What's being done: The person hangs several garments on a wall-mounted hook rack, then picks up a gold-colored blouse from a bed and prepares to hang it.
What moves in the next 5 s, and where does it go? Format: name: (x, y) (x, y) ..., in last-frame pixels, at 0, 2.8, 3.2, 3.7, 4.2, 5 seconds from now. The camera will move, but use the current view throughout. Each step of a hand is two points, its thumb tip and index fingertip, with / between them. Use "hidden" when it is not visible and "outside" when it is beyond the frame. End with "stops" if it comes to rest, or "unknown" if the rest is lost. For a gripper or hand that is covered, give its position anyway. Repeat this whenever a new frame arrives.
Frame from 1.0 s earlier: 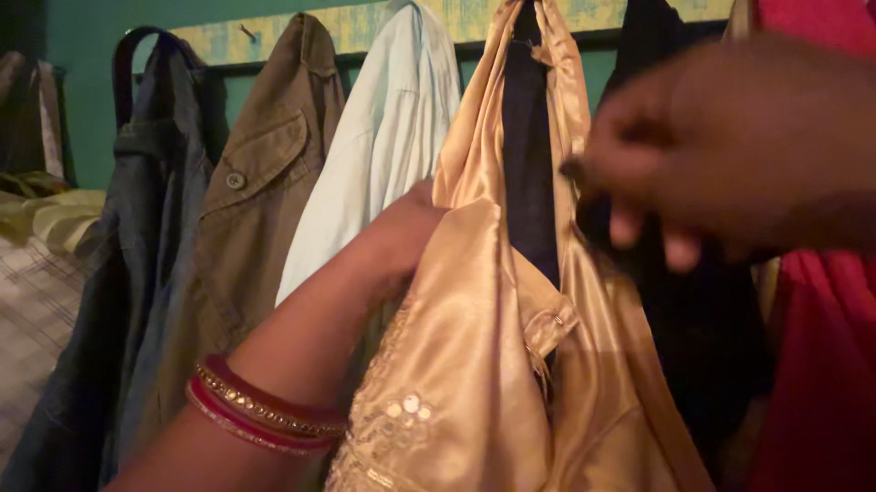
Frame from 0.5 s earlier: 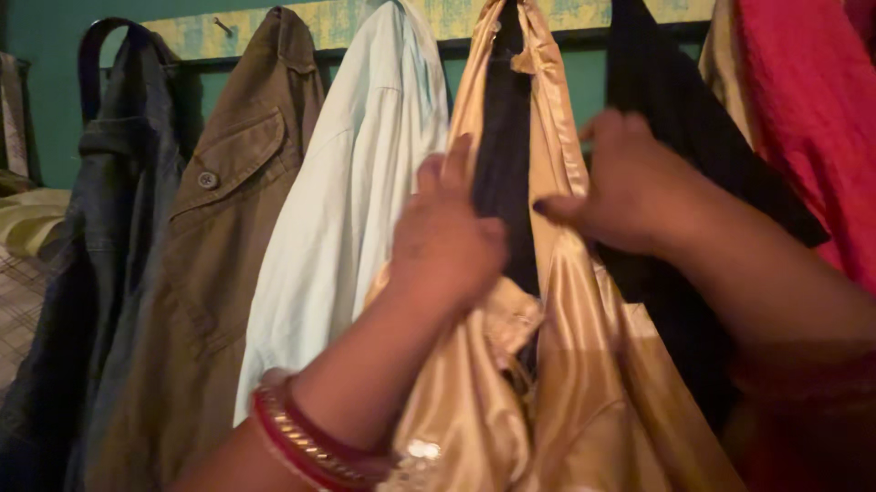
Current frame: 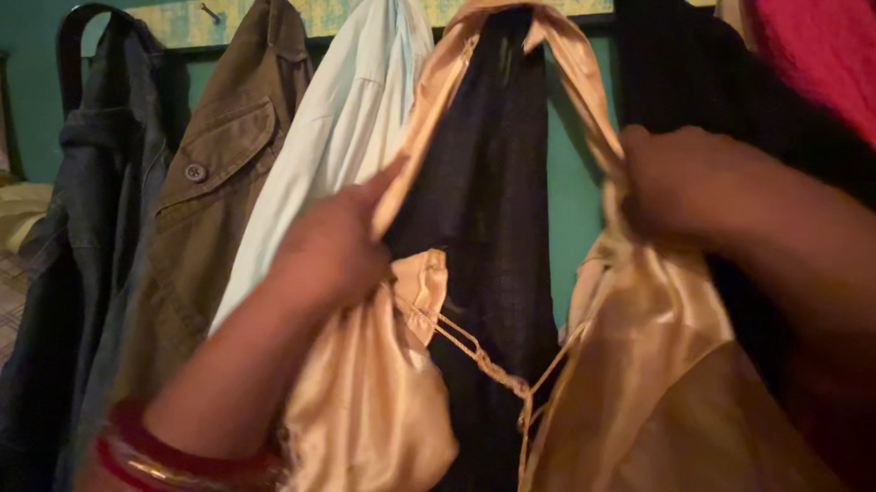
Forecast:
gold satin blouse: (602, 369) (645, 336) (655, 382) (650, 468) outside outside
left hand: (380, 260)/(398, 166) (626, 41)/outside (600, 178)/(607, 168) (569, 279)/(595, 272) (572, 374)/(571, 356) outside

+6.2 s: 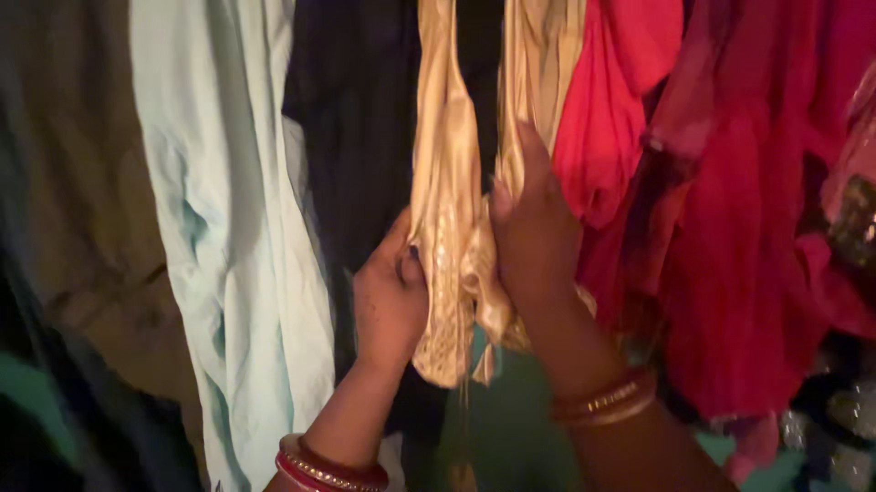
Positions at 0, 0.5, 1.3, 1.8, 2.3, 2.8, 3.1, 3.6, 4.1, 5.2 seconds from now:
gold satin blouse: (463, 191) (455, 190) (460, 132) (478, 52) outside outside outside outside outside outside
left hand: (404, 251)/(407, 206) (387, 279)/(387, 256) outside outside outside outside outside outside outside outside
right hand: (498, 184)/(529, 119) (484, 248)/(505, 202) outside outside outside outside outside outside outside outside

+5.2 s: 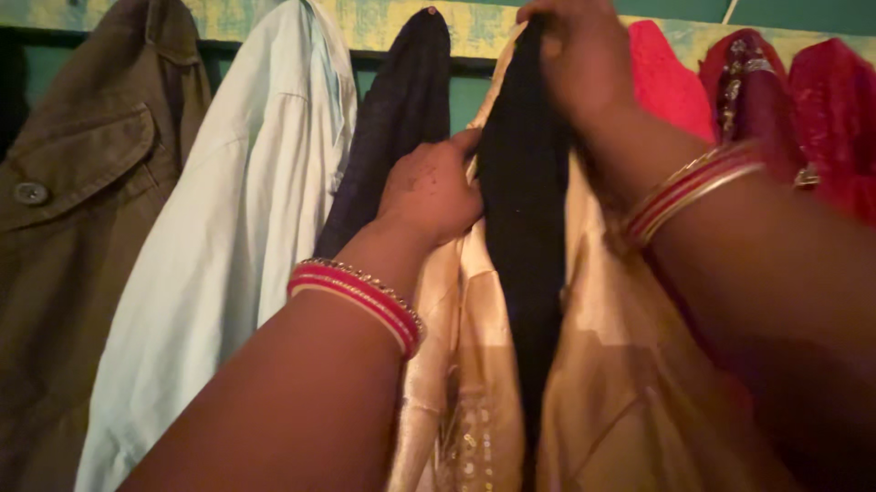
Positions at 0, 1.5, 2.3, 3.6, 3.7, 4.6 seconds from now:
gold satin blouse: (561, 383) outside outside outside outside outside
left hand: (469, 185)/(480, 133) outside outside unknown
right hand: (554, 33)/(535, 9) outside/(712, 477) outside outside outside unknown

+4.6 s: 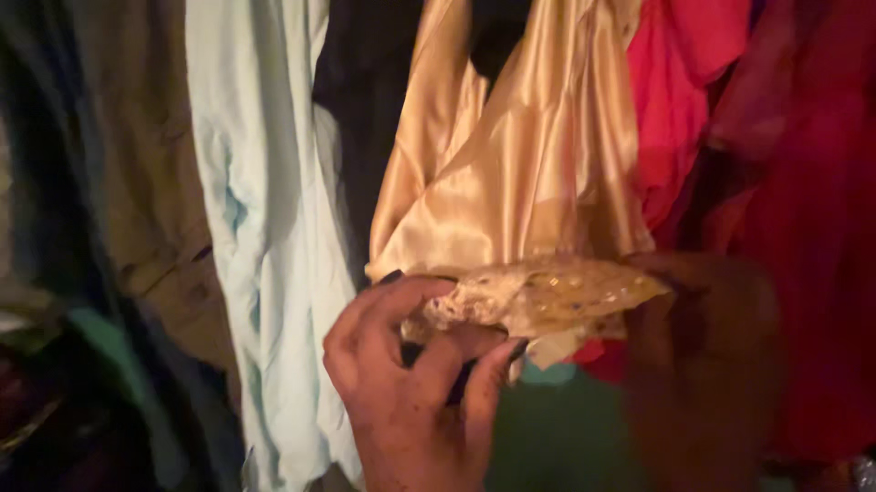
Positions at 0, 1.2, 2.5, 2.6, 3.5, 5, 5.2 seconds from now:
gold satin blouse: (506, 178) (683, 160) (648, 229) (655, 227) (570, 238) (589, 138) (566, 136)
left hand: (504, 343)/(485, 332) (627, 347)/(647, 337) (620, 365)/(614, 355) (621, 377)/(626, 359) (450, 328)/(468, 332) (521, 201)/(494, 116) (512, 212)/(464, 132)
right hand: (650, 296)/(652, 267) (787, 375)/(801, 320) (724, 368)/(728, 331) (712, 400)/(709, 343) outside/(574, 441) (578, 271)/(609, 145) (620, 248)/(609, 159)

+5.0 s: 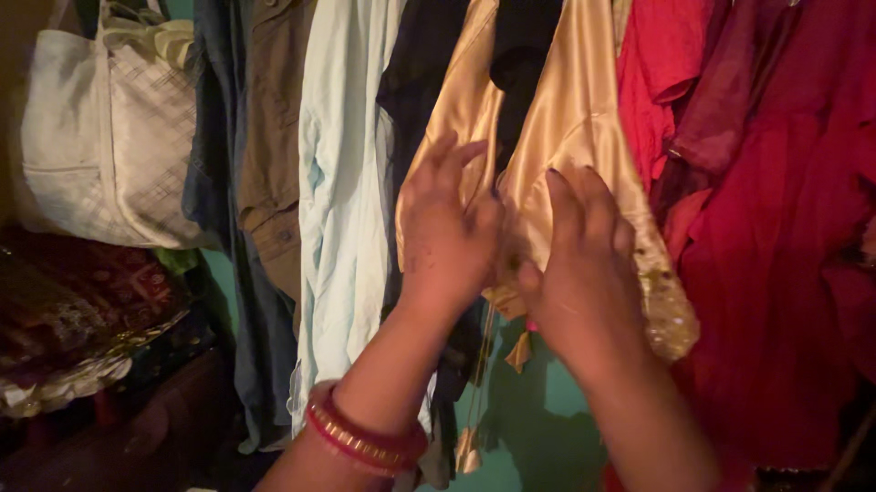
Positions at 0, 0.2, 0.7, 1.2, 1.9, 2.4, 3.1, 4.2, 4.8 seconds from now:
gold satin blouse: (541, 171) (538, 170) (531, 183) (522, 175) (519, 186) (515, 176) (526, 172) (528, 174) (507, 156)
left hand: (491, 208)/(477, 151) (502, 222)/(471, 162) (481, 213)/(463, 176) (471, 235)/(467, 223) (436, 264)/(476, 270) (463, 267)/(477, 268) (510, 297)/(495, 288) (475, 282)/(495, 258) (460, 277)/(414, 229)
right hand: (531, 265)/(554, 177) (570, 255)/(562, 188) (552, 249)/(562, 166) (555, 258)/(545, 222) (548, 266)/(548, 199) (513, 299)/(491, 249) (539, 274)/(533, 241) (610, 280)/(627, 210) (550, 269)/(546, 205)

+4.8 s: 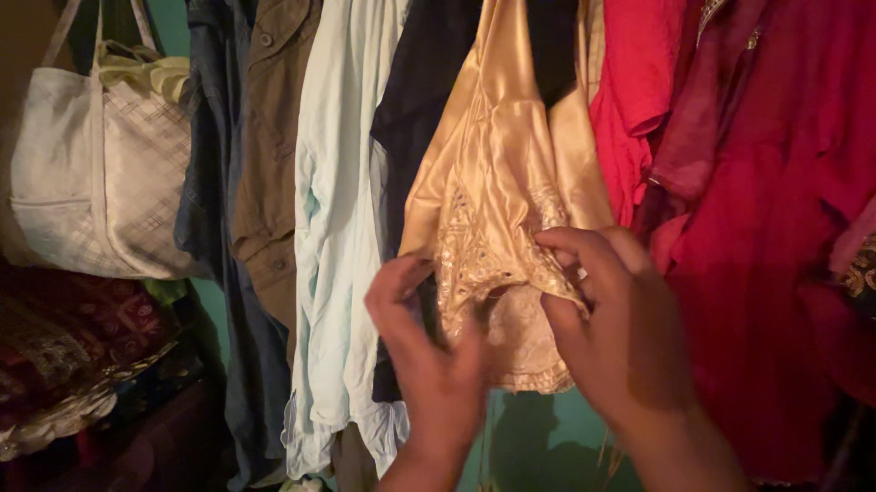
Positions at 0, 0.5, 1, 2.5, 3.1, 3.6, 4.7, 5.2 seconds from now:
gold satin blouse: (506, 191) (516, 204) (557, 223) (532, 214) (515, 219) (460, 238) hidden hidden
left hand: (463, 306)/(419, 260) (423, 321)/(424, 304) (464, 286)/(467, 263) (468, 303)/(468, 281) (457, 340)/(470, 297) (428, 336)/(421, 278) unknown
right hand: (550, 298)/(544, 236) (600, 278)/(600, 229) (630, 305)/(624, 253) (562, 347)/(542, 276) (524, 356)/(522, 286) (505, 288)/(503, 253) outside unknown

